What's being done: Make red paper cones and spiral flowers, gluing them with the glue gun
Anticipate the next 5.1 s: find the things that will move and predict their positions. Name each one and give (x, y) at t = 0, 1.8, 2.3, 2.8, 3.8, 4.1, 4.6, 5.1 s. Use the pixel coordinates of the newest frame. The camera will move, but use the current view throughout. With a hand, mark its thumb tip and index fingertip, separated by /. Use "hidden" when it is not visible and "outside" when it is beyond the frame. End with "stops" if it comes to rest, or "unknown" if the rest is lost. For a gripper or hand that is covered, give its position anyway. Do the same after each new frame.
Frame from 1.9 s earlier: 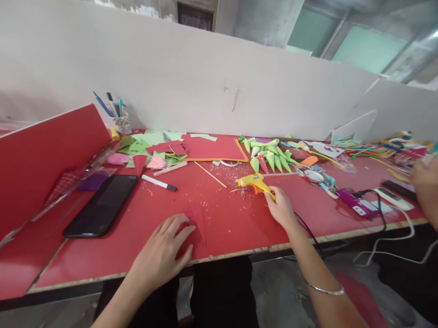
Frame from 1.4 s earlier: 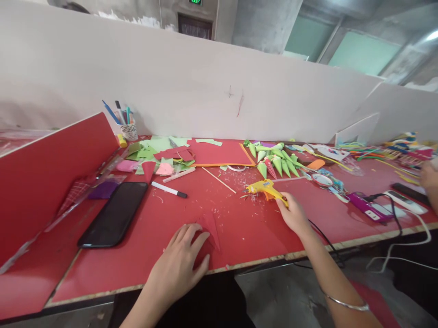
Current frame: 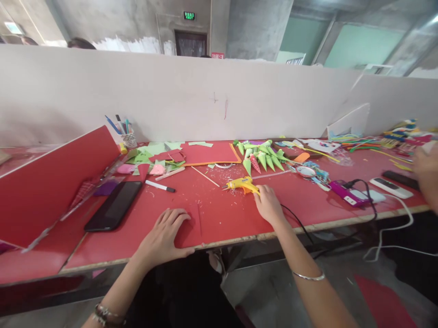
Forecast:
yellow hot glue gun: (244, 184) (253, 170) (244, 166) (244, 169) stops
red paper cone: (194, 217) (194, 217) (194, 217) (194, 217) (196, 199) (194, 190) stops
right hand: (256, 193)/(254, 189) (263, 190)/(266, 184) (254, 181)/(255, 175) (253, 185)/(256, 177) (203, 200)/(202, 199) (197, 188)/(200, 196) (196, 193)/(197, 201) (195, 196)/(197, 202)

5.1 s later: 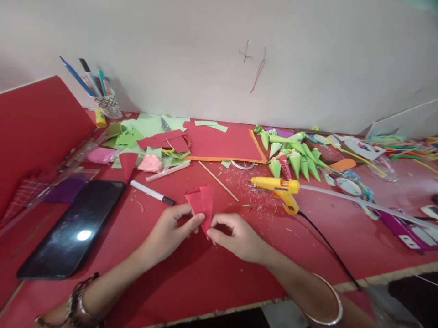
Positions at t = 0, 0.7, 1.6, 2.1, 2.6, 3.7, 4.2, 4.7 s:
red paper cone: (203, 206) (200, 203) (200, 200) (199, 200) (201, 204) (186, 207) (191, 208) (175, 193)
left hand: (204, 215)/(199, 228) (203, 213)/(199, 227) (202, 212)/(197, 225) (202, 214)/(198, 226) (204, 215)/(200, 226) (190, 213)/(189, 220) (197, 215)/(196, 219) (181, 199)/(176, 205)
right hand: (208, 231)/(210, 242) (210, 230)/(213, 240) (210, 233)/(212, 239) (208, 233)/(211, 241) (210, 228)/(209, 235) (203, 225)/(198, 230) (201, 146)/(200, 152) (176, 138)/(179, 133)

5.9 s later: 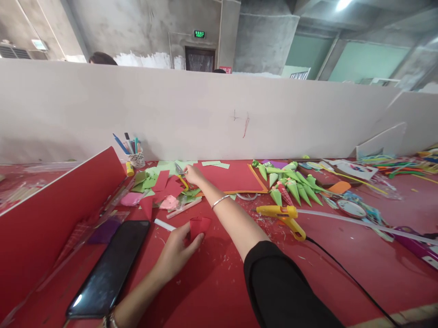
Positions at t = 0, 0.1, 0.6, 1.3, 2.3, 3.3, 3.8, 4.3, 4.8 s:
red paper cone: (198, 228) (199, 228) (194, 225) (195, 225) (192, 175) (208, 184) (209, 190) stops
scissors with yellow and red handles: (182, 177) (183, 178) (182, 173) (182, 157) (249, 224) (246, 236) stops
left hand: (202, 233)/(197, 241) (202, 233)/(198, 240) (200, 231)/(195, 238) (201, 229)/(197, 237) (196, 183)/(193, 190) (217, 195)/(214, 207) (220, 200)/(202, 213) (220, 200)/(198, 217) (216, 194)/(197, 219)
right hand: (181, 176)/(183, 173) (185, 178)/(187, 176) (184, 180)/(187, 177) (189, 178)/(192, 177) (245, 231)/(242, 243) (237, 251)/(242, 242) (240, 246)/(245, 243) (239, 246)/(247, 245) (241, 246)/(248, 249)

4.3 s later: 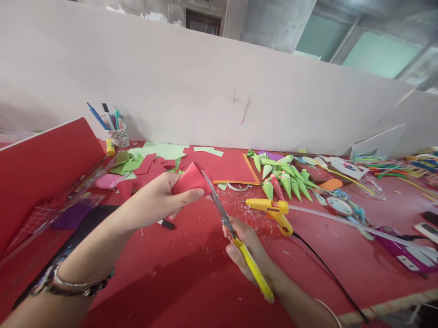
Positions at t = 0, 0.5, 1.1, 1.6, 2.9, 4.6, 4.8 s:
red paper cone: (190, 180) (188, 180) (188, 185) (191, 192) (192, 202) hidden hidden
scissors with yellow and red handles: (233, 233) (232, 233) (232, 232) hidden (231, 234) (228, 225) (226, 223)
left hand: (204, 192)/(174, 211) (199, 185)/(173, 214) (197, 184)/(177, 220) (199, 186)/(178, 227) (201, 190)/(190, 224) unknown
right hand: (221, 244)/(230, 241) (224, 244)/(231, 245) (224, 245)/(233, 249) unknown

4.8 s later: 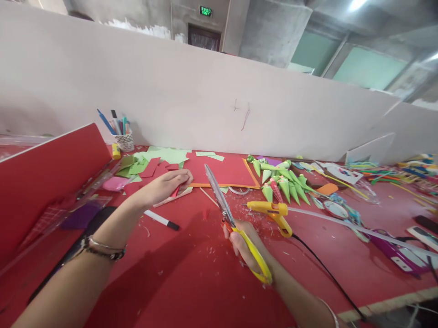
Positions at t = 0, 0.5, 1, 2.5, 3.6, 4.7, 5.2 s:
red paper cone: hidden hidden hidden (202, 223) (213, 252) (200, 223) (204, 220)
left hand: (191, 175)/(186, 189) (209, 224)/(207, 211) (189, 183)/(185, 184) (221, 227)/(209, 191) (222, 259)/(225, 248) (213, 234)/(209, 226) (217, 232)/(215, 238)
right hand: (231, 231)/(230, 242) (233, 237)/(232, 242) (233, 241)/(232, 245) (211, 257)/(209, 229) (215, 257)/(216, 260) (217, 244)/(218, 261) (215, 243)/(208, 256)

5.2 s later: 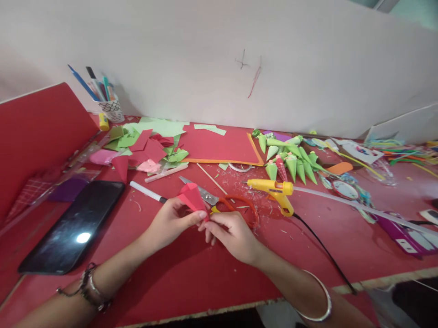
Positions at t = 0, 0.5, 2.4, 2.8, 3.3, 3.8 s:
red paper cone: (194, 199) (194, 199) (169, 193) (159, 187) (177, 166) (206, 159)
scissors with yellow and red handles: (216, 203) (216, 203) (213, 203) (216, 188) (236, 200) (241, 201)
left hand: (208, 213)/(206, 218) (198, 198)/(198, 207) (157, 180)/(176, 212) (145, 179)/(149, 208) (173, 166)/(164, 188) (206, 156)/(199, 180)
right hand: (205, 223)/(197, 234) (203, 223)/(199, 240) (225, 218)/(226, 206) (225, 206)/(228, 186) (227, 214)/(226, 213) (235, 211)/(234, 216)

